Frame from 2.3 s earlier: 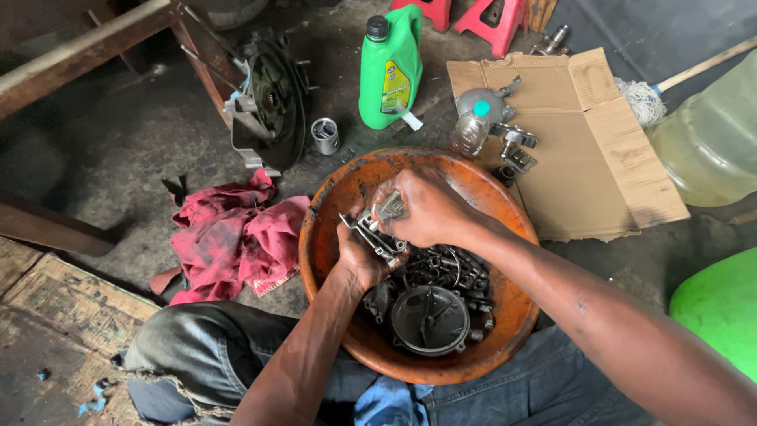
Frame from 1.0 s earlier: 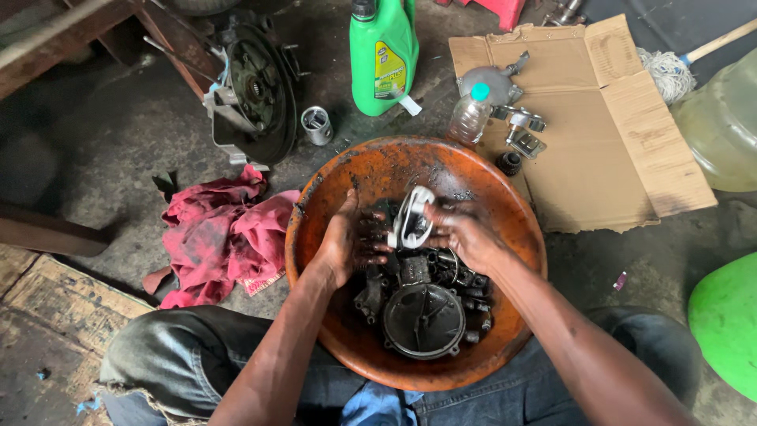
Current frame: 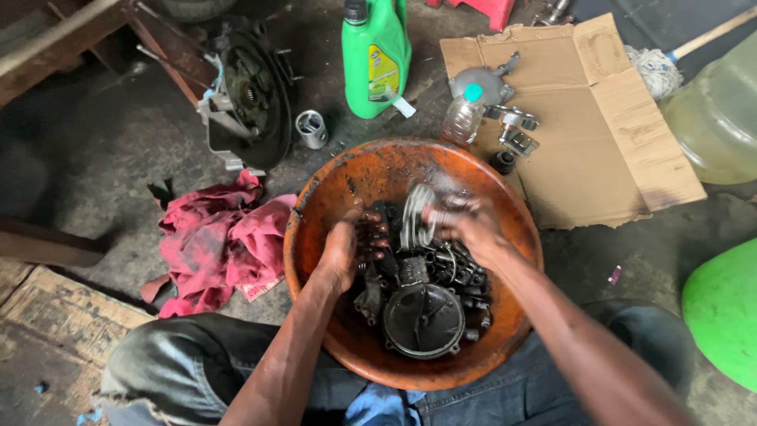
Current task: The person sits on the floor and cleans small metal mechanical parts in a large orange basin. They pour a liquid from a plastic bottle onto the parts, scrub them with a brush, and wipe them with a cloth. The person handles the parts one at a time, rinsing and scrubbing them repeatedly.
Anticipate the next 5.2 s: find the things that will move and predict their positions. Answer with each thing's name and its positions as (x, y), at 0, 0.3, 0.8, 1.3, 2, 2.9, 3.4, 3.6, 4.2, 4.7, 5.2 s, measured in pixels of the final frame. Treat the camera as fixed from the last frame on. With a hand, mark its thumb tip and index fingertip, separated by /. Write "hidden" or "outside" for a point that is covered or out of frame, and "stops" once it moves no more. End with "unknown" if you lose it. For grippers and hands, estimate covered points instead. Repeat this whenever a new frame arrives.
small silver metal engine cover: (418, 217) (421, 198) (421, 165) (425, 173) (426, 178) (382, 239) (402, 255) (405, 264) (408, 257) (393, 236) (395, 236)
clear plastic bottle with teal cap: (462, 116) (462, 116) (462, 116) (462, 116) (462, 116) (464, 120) (482, 154) (480, 168) (494, 169) (498, 168) (504, 165)
left hand: (356, 201)/(377, 221) (357, 201)/(376, 220) (357, 199)/(374, 217) (354, 201)/(369, 219) (360, 197)/(372, 213) (365, 204)/(374, 202) (393, 228)/(389, 231) (394, 234)/(395, 231) (390, 236)/(399, 223) (387, 232)/(387, 224) (383, 218)/(381, 223)
right hand: (430, 218)/(434, 204) (422, 217)/(426, 182) (424, 196)/(416, 150) (419, 207)/(431, 174) (413, 207)/(426, 177) (494, 100)/(457, 111) (479, 178)/(460, 152) (470, 178)/(457, 166) (481, 189)/(475, 166) (482, 185)/(481, 159) (484, 198)/(477, 159)

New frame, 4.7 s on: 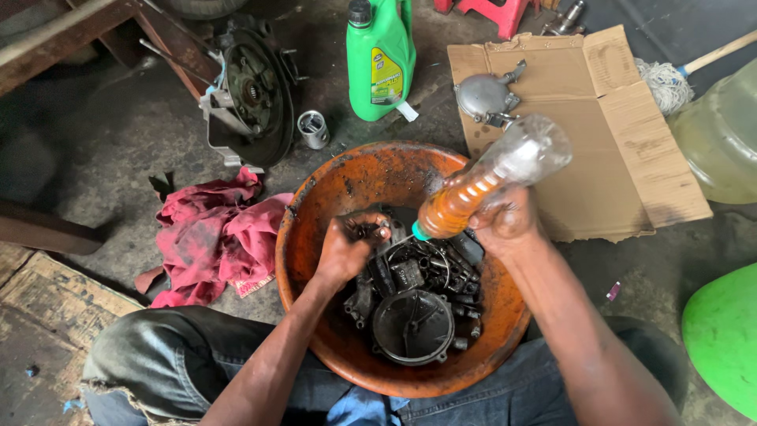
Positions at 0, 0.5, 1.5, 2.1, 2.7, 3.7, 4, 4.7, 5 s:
small silver metal engine cover: (390, 240) (392, 240) (396, 226) (399, 230) (401, 230) (405, 232) (400, 231) (398, 224) (396, 221)
clear plastic bottle with teal cap: (494, 176) (500, 174) (490, 177) (489, 178) (480, 180) (480, 180) (478, 185) (467, 194) (469, 195)
left hand: (384, 236)/(385, 228) (380, 221)/(378, 227) (371, 220)/(379, 226) (370, 223)/(378, 233) (372, 223)/(383, 226) (376, 226)/(381, 232) (375, 223)/(382, 236) (373, 220)/(368, 240) (372, 221)/(368, 238)
right hand: (479, 192)/(479, 166) (480, 205)/(476, 166) (466, 212)/(469, 174) (465, 198)/(464, 179) (462, 202)/(460, 181) (465, 199)/(463, 179) (458, 205)/(460, 186) (445, 195)/(445, 186) (445, 206)/(446, 188)

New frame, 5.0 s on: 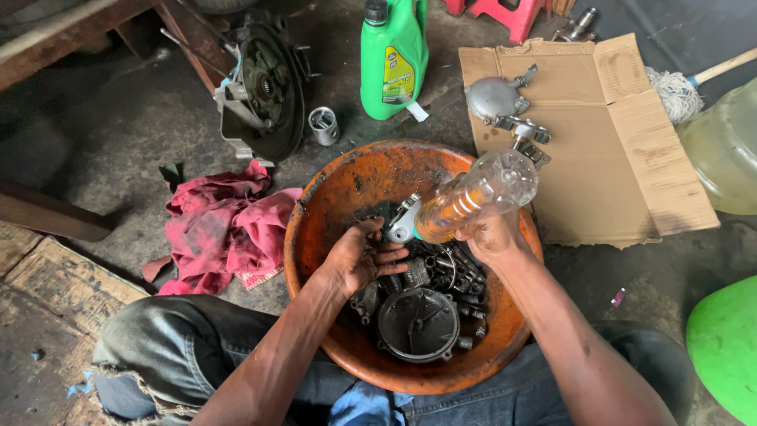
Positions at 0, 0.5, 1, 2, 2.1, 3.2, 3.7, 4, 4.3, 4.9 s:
small silver metal engine cover: (403, 220) (401, 215) (394, 216) (369, 236) (369, 237) (384, 236) (384, 235) (389, 237) (390, 236) (391, 244)
clear plastic bottle with teal cap: (478, 195) (519, 173) (523, 175) (489, 192) (489, 187) (494, 187) (494, 183) (490, 188) stops
left hand: (379, 219)/(375, 236) (370, 213)/(364, 226) (359, 220)/(379, 221) (357, 222)/(391, 221) (356, 222)/(390, 219) (381, 217)/(385, 220) (381, 215)/(384, 217) (382, 219)/(375, 214) (388, 224)/(378, 216) (386, 223)/(380, 222)
right hand: (454, 205)/(455, 188) (509, 209)/(503, 166) (500, 214)/(518, 164) (473, 222)/(478, 165) (470, 237)/(480, 183) (481, 223)/(482, 170) (474, 228)/(481, 171) (474, 198)/(476, 172) (473, 187)/(469, 178) (473, 193)/(474, 174)

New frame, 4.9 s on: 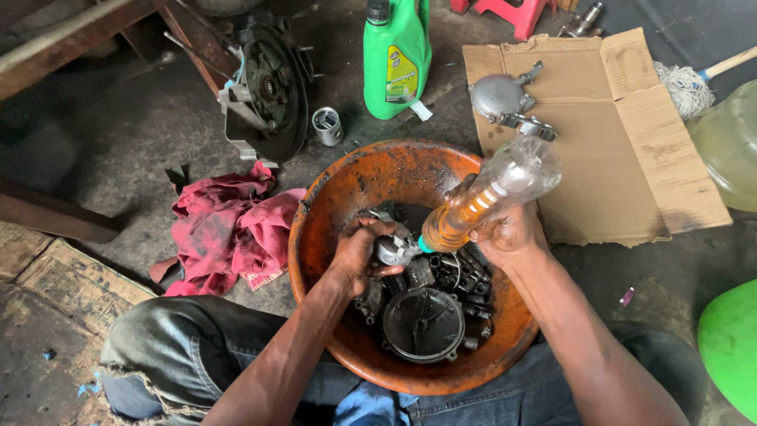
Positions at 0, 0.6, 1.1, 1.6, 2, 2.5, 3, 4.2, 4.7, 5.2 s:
small silver metal engine cover: (395, 246) (398, 245) (393, 241) (392, 248) (393, 249) (394, 247) (391, 241) (395, 236) (396, 241) (377, 236)
clear plastic bottle with teal cap: (491, 194) (495, 183) (509, 186) (499, 187) (508, 181) (509, 179) (502, 179) (493, 184) (516, 163) (507, 172)
left hand: (390, 226)/(384, 225) (393, 229)/(383, 221) (388, 225)/(395, 224) (383, 226)/(409, 239) (387, 227)/(414, 235) (388, 229)/(412, 227) (388, 220)/(405, 220) (381, 220)/(397, 217) (380, 214)/(395, 205) (368, 227)/(392, 211)
right hand: (477, 195)/(478, 176) (484, 184)/(481, 176) (495, 192)/(500, 169) (488, 197)/(491, 168) (495, 179)/(494, 183) (492, 183)/(493, 190) (486, 177)/(481, 176) (474, 187)/(477, 174) (517, 179)/(523, 173) (526, 171)/(515, 169)

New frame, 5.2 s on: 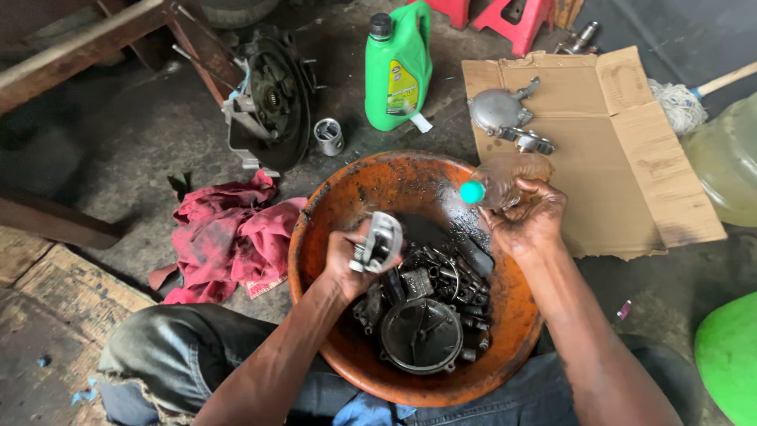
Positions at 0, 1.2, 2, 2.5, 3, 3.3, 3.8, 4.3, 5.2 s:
small silver metal engine cover: (377, 243) (408, 242) (433, 195) (394, 232) (394, 240) (395, 242) (396, 242) (400, 247) (399, 248)
clear plastic bottle with teal cap: (506, 181) (528, 182) (529, 173) (542, 182) (495, 197) (495, 201) (500, 197) (499, 198) (488, 201)
left hand: (368, 233)/(392, 217) (401, 224)/(416, 230) (432, 219)/(446, 191) (386, 214)/(410, 221) (376, 226)/(392, 220) (381, 225)/(390, 216) (379, 224)/(391, 220) (383, 226)/(396, 224) (384, 230)/(394, 224)
right hand: (525, 181)/(514, 178) (544, 178)/(530, 177) (549, 175)/(541, 176) (542, 193)/(532, 169) (474, 198)/(481, 186) (470, 204)/(477, 194) (481, 191)/(483, 189) (486, 190)/(487, 186) (474, 200)/(478, 192)

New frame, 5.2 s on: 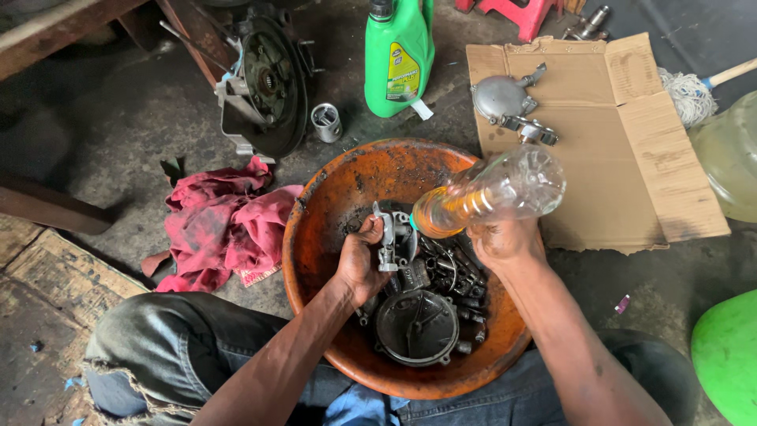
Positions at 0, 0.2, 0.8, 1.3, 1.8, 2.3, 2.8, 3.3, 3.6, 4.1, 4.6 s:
small silver metal engine cover: (396, 240) (396, 241) (389, 242) (387, 241) (388, 239) (389, 237) (402, 246) (396, 236) (421, 213) (484, 191) (396, 241)
clear plastic bottle with teal cap: (490, 193) (494, 190) (483, 205) (469, 208) (461, 212) (456, 211) (531, 175) (536, 174) (535, 171) (543, 172) (551, 180)
left hand: (381, 222)/(391, 216) (380, 218)/(390, 216) (373, 213)/(387, 212) (372, 216)/(386, 212) (376, 216)/(388, 215) (378, 215)/(391, 213) (396, 213)/(424, 232) (382, 205)/(414, 220) (428, 191)/(427, 197) (491, 207)/(486, 170) (387, 212)/(425, 225)
right hand: (474, 192)/(479, 183) (478, 185)/(482, 180) (471, 225)/(473, 196) (451, 215)/(454, 201) (441, 212)/(444, 205) (435, 214)/(439, 203) (557, 174)/(538, 161) (558, 173)/(540, 166) (557, 170)/(537, 169) (565, 171)/(543, 163) (572, 179)/(552, 160)

